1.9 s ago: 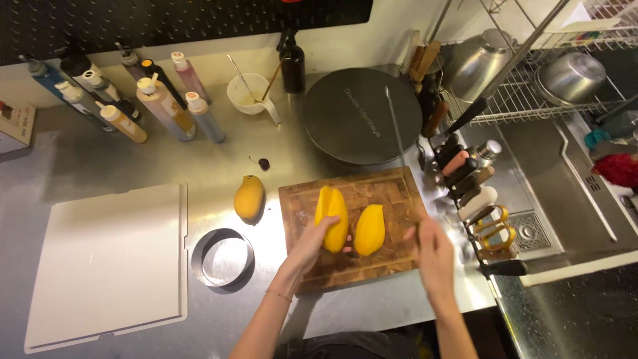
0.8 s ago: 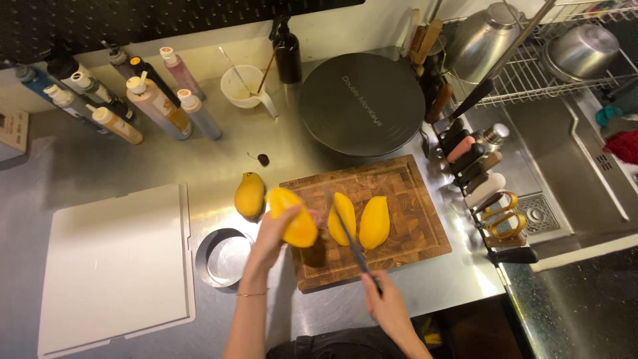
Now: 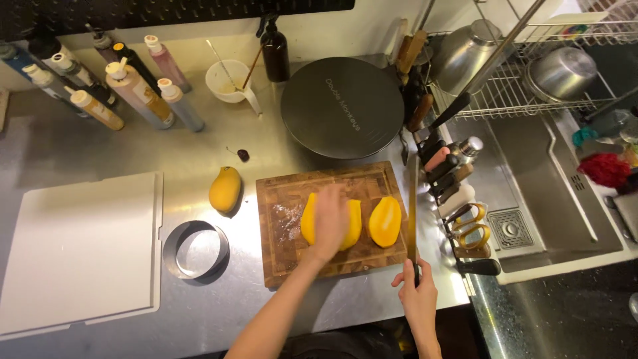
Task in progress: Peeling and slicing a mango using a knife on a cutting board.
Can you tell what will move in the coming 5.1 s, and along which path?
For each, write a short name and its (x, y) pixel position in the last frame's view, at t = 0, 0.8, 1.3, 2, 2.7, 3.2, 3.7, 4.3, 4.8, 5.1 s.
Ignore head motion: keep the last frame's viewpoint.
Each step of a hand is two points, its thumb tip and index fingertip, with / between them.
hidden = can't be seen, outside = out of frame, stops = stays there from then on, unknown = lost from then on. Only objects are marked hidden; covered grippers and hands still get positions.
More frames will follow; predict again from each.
long knife with black handle: (413, 221) (337, 223) (338, 223) (344, 230) (331, 216) (334, 222) (331, 226) (334, 220) (324, 220) (322, 215)
peeled mango cheek: (313, 219) (310, 199) (307, 194) stops
left hand: (346, 203)/(341, 189) (310, 215)/(317, 195) (310, 215)/(319, 193) (312, 213)/(314, 194) (312, 210)/(313, 190) (314, 210)/(311, 191) (313, 211)/(310, 192) (312, 215)/(310, 199) (306, 211)/(305, 192) (307, 212)/(305, 193)
right hand: (407, 262)/(409, 259) (347, 258)/(361, 267) (344, 256)/(357, 267) (349, 266)/(364, 271) (339, 252)/(353, 261) (339, 260)/(354, 270) (336, 261)/(351, 272) (337, 254)/(351, 264) (330, 255)/(346, 264) (328, 248)/(343, 258)

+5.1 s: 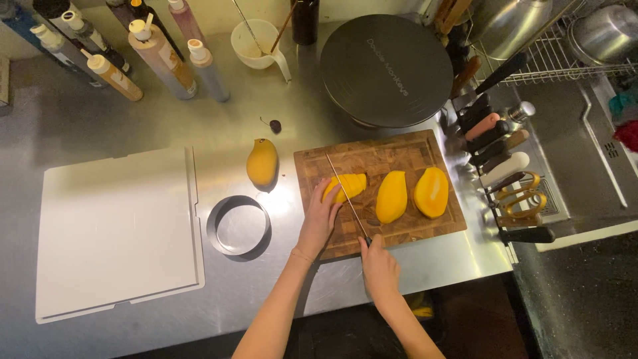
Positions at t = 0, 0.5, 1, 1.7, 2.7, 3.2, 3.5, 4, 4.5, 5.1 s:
long knife with black handle: (351, 205) (359, 210) (351, 213) (348, 210) (345, 212) (342, 216) (341, 219) (418, 213) (408, 213) (404, 206)
left hand: (339, 205)/(337, 185) (339, 204)/(336, 187) (336, 203)/(334, 184) (332, 205)/(329, 188) (327, 206)/(324, 192) (326, 209)/(326, 190) (325, 210)/(325, 193) (405, 206)/(390, 176) (389, 212)/(392, 186) (388, 208)/(387, 184)
right hand: (360, 241)/(375, 250) (368, 251)/(383, 255) (361, 251)/(376, 261) (358, 250)/(375, 257) (354, 251)/(370, 259) (352, 256)/(369, 263) (351, 254)/(367, 260) (424, 251)/(427, 264) (420, 252)/(434, 261) (415, 246)/(430, 254)

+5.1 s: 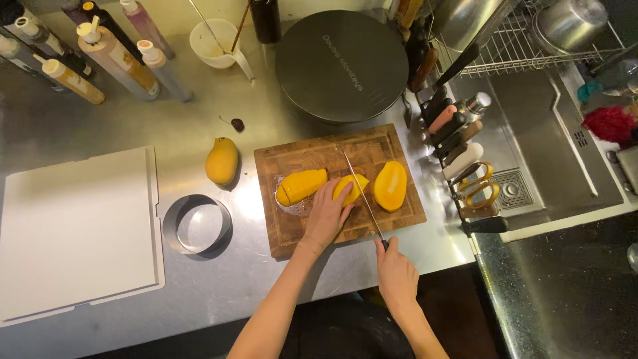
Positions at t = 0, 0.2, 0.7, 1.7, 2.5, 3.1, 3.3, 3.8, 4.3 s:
long knife with black handle: (368, 204) (367, 208) (364, 199) (361, 202) (367, 214) (367, 204) (362, 208) (354, 206) (360, 215)
right hand: (377, 244)/(392, 251) (376, 246)/(391, 254) (372, 236)/(388, 235) (371, 240)/(386, 248) (378, 253)/(394, 261) (376, 243)/(391, 250) (372, 248)/(388, 256) (364, 243)/(379, 250) (371, 254)/(386, 260)

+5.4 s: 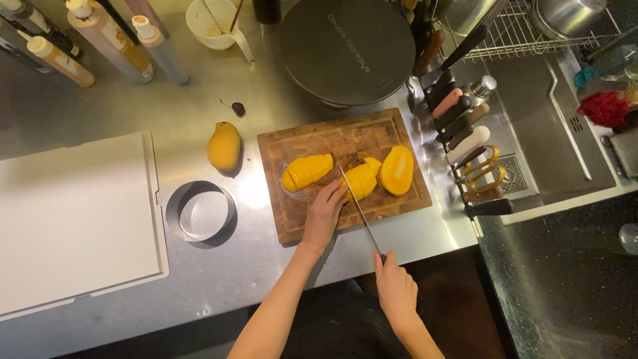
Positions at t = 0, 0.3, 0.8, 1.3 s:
long knife with black handle: (363, 217) (360, 214) (366, 224) (377, 225)
right hand: (375, 257)/(389, 263) (373, 254)/(387, 261) (377, 267)/(392, 275) (385, 271)/(394, 272)

